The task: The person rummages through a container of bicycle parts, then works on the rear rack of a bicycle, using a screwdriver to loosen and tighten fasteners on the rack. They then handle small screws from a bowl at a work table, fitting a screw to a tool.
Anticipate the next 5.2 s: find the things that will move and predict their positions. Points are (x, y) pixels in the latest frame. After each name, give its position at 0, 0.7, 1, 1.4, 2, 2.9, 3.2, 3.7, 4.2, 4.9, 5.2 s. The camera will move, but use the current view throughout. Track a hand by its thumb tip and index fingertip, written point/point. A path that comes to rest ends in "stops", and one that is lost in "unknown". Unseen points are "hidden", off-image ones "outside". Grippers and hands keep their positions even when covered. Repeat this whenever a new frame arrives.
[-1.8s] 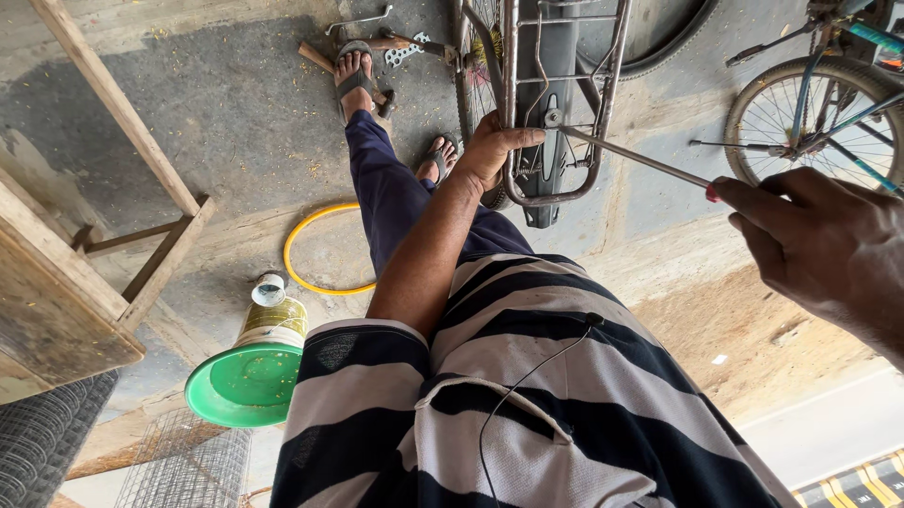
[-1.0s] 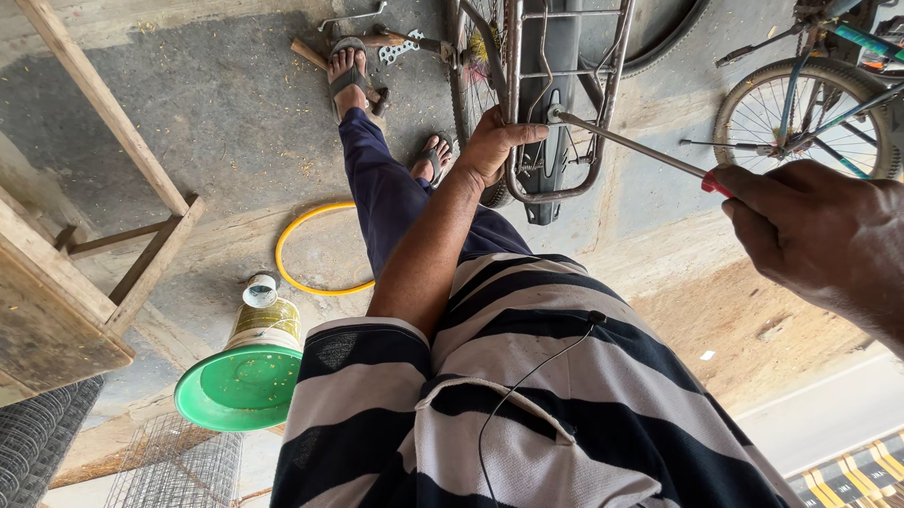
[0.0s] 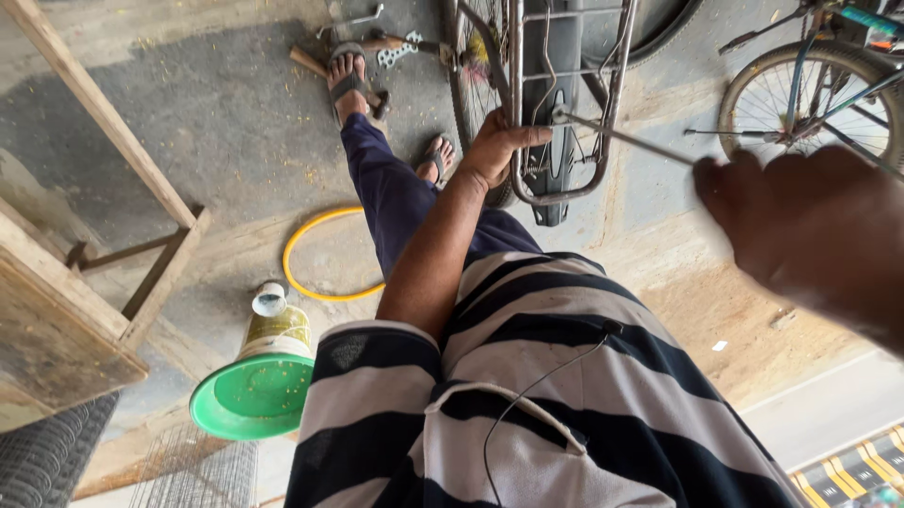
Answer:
left hand: (552, 132)/(548, 113) (555, 135)/(558, 116) (556, 136)/(557, 119) (557, 133)/(555, 117) (560, 136)/(557, 115) (560, 143)/(559, 123) (560, 143)/(558, 119) (556, 140)/(557, 116) (568, 141)/(566, 124) (557, 139)/(560, 122) (543, 112)/(542, 116)
right hand: (725, 198)/(718, 158) (730, 172)/(739, 157) (739, 209)/(731, 176) (719, 196)/(712, 166) (735, 220)/(730, 176) (756, 217)/(740, 168) (734, 193)/(722, 172) (747, 215)/(741, 176) (730, 183)/(743, 180) (734, 205)/(730, 181) (719, 192)/(719, 180)

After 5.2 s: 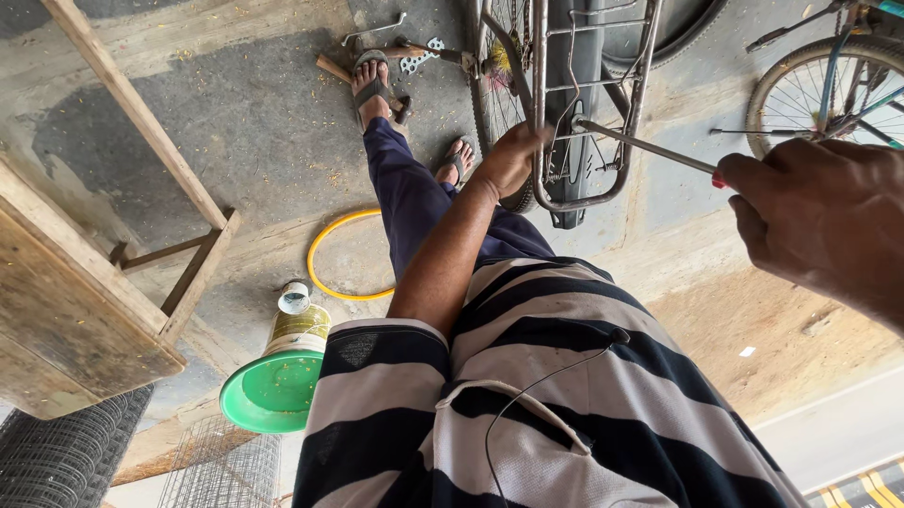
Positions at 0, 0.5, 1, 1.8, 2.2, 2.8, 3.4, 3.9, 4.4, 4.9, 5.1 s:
red-handled screwdriver: (685, 159) (682, 158) (700, 161) (467, 156) (449, 166) (434, 157) hidden hidden hidden hidden hidden
small screw with washer: (579, 123) (579, 123) (581, 122) (573, 126) (570, 127) (603, 134) (578, 188) (578, 189) (560, 226) (542, 216) (539, 213)
small flat metal bracket: hidden hidden hidden (471, 142) (462, 160) (504, 174) (556, 191) (547, 188) (532, 223) (523, 208) (514, 202)
left hand: (563, 116)/(562, 119) (523, 105)/(553, 111) (549, 112)/(555, 112) (442, 119)/(474, 129) (437, 134)/(461, 154) (444, 129)/(461, 151) (573, 212)/(571, 180) (570, 194)/(561, 186) (553, 230)/(546, 216) (535, 217)/(537, 202) (531, 212)/(535, 205)
right hand: (742, 195)/(742, 183) (733, 191)/(734, 175) (758, 192)/(749, 181) (533, 213)/(535, 182) (564, 128)/(583, 119) (603, 126)/(610, 119) (581, 193)/(601, 179) (583, 204)/(599, 189) (569, 238)/(575, 225) (549, 229)/(558, 212) (535, 226)/(549, 209)

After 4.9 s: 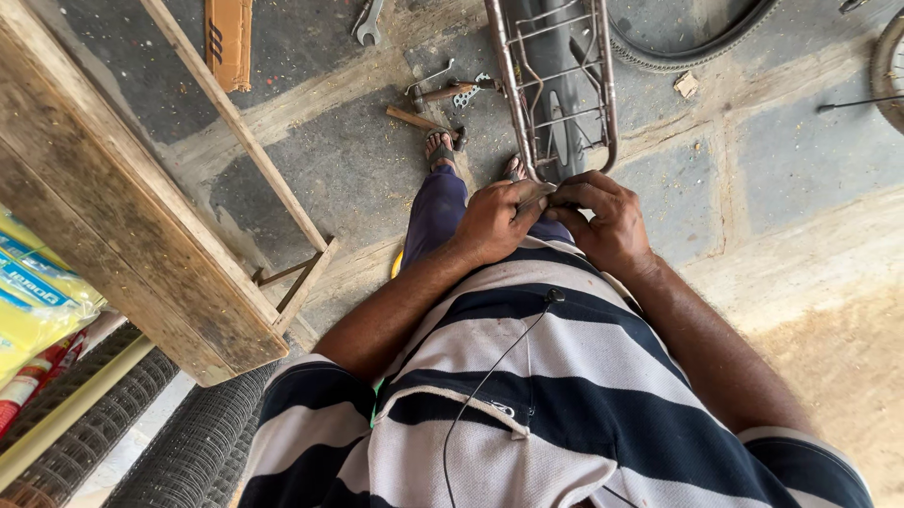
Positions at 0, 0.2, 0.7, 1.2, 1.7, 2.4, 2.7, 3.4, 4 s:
red-handled screwdriver: hidden hidden hidden hidden (475, 175) (478, 166) (490, 175) (497, 178) (507, 191)
small screw with washer: (547, 202) (542, 199) (531, 191) (520, 182) (516, 170) hidden hidden (526, 157) (528, 160)
small flat metal bracket: (531, 198) (519, 192) (510, 181) (504, 172) (504, 164) (511, 159) (512, 163) stops
left hand: (542, 205)/(546, 191) (533, 199)/(542, 193) (522, 192)/(529, 183) (517, 179)/(519, 173) (506, 167)/(516, 170) (514, 164)/(522, 168) (517, 167)/(521, 169) (523, 164)/(525, 156) (522, 168)/(528, 152)
right hand: (551, 212)/(555, 195) (534, 209)/(544, 192) (521, 201)/(526, 186) (523, 188)/(529, 177) (525, 183)/(530, 172) (521, 168)/(527, 162) (524, 171)/(537, 166) (525, 167)/(538, 162) (524, 172)/(542, 158)

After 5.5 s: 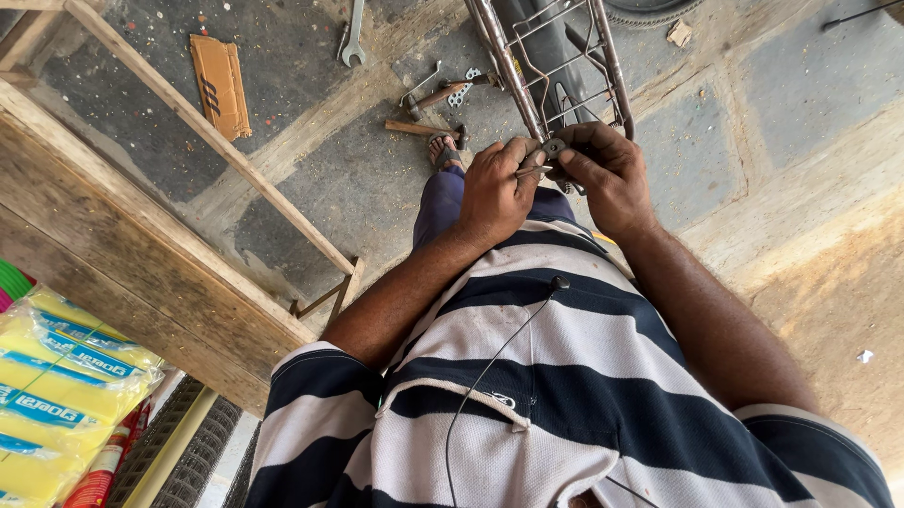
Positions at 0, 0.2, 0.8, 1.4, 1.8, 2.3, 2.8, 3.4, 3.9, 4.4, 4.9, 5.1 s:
red-handled screwdriver: (521, 172) (522, 172) (535, 181) (549, 190) (561, 188) (587, 202) (594, 204) (626, 201) (719, 191) (774, 175) (750, 69) outside
small screw with washer: (554, 147) (553, 149) (547, 161) (571, 169) (586, 174) (636, 191) (642, 213) (669, 214) (755, 178) hidden hidden hidden
small flat metal bracket: (538, 154) (538, 156) (527, 167) (556, 174) (573, 179) (609, 198) (616, 212) (643, 212) (732, 183) hidden hidden hidden
small metal nut: hidden hidden hidden hidden hidden (690, 207) (677, 227) hidden hidden hidden hidden hidden
left hand: (543, 160)/(536, 156) (541, 163)/(535, 158) (536, 166)/(532, 163) (573, 198)/(565, 185) (588, 188)/(583, 177) (624, 204)/(617, 198) (636, 220)/(631, 212) (661, 220)/(655, 212) (754, 193)/(741, 178) (830, 169)/(815, 169) (787, 46)/(780, 58) outside
right hand: (565, 152)/(560, 140) (559, 160)/(559, 145) (568, 150)/(560, 145) (592, 160)/(577, 155) (636, 164)/(627, 158) (703, 209)/(694, 191) (681, 226)/(684, 215) (689, 227)/(699, 218) (766, 187)/(775, 178) (829, 170)/(852, 160) (858, 58)/(867, 44) (867, 9)/outside

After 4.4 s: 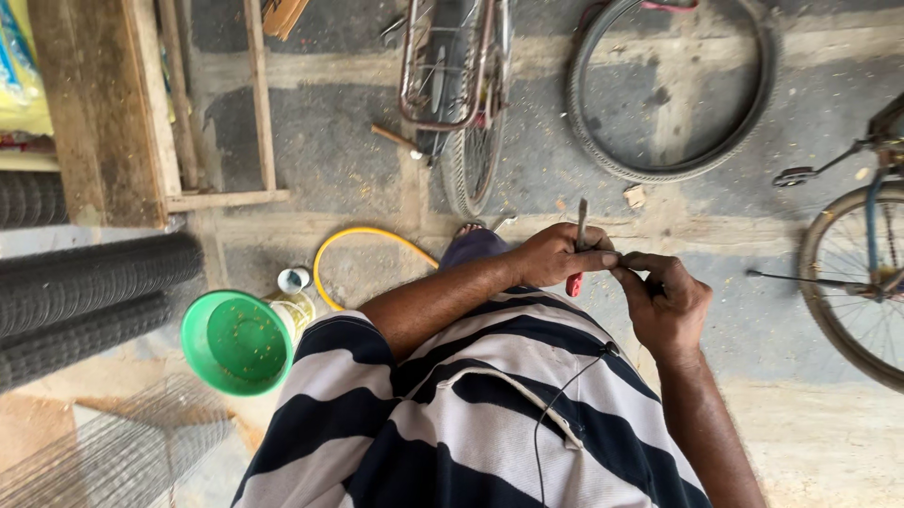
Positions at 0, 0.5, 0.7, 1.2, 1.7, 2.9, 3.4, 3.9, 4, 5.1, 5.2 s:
red-handled screwdriver: (579, 247) (608, 161) (611, 79) outside outside hidden outside hidden hidden hidden hidden
left hand: (616, 262)/(614, 267) (637, 154)/(635, 169) (631, 62)/(637, 69) outside outside outside outside outside outside outside outside
right hand: (619, 267)/(635, 264) (681, 195)/(693, 189) (713, 178)/(709, 156) outside outside outside outside outside outside outside outside

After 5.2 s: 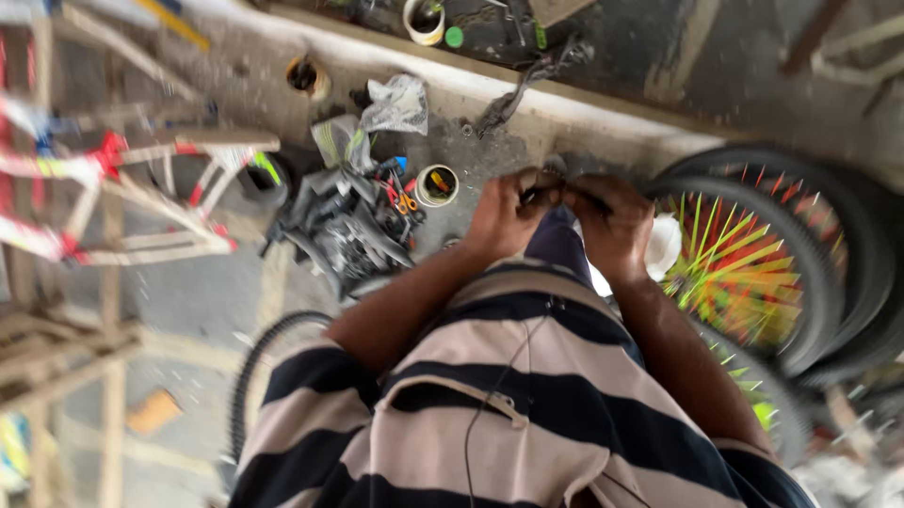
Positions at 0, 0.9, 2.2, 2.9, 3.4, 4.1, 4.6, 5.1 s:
red-handled screwdriver: hidden (483, 122) (691, 31) outside outside outside outside outside
left hand: (556, 192)/(560, 184) (523, 69)/(507, 47) outside outside outside outside outside outside
right hand: (571, 196)/(575, 185) (530, 42)/(538, 44) (668, 18)/(661, 6) outside outside outside outside outside

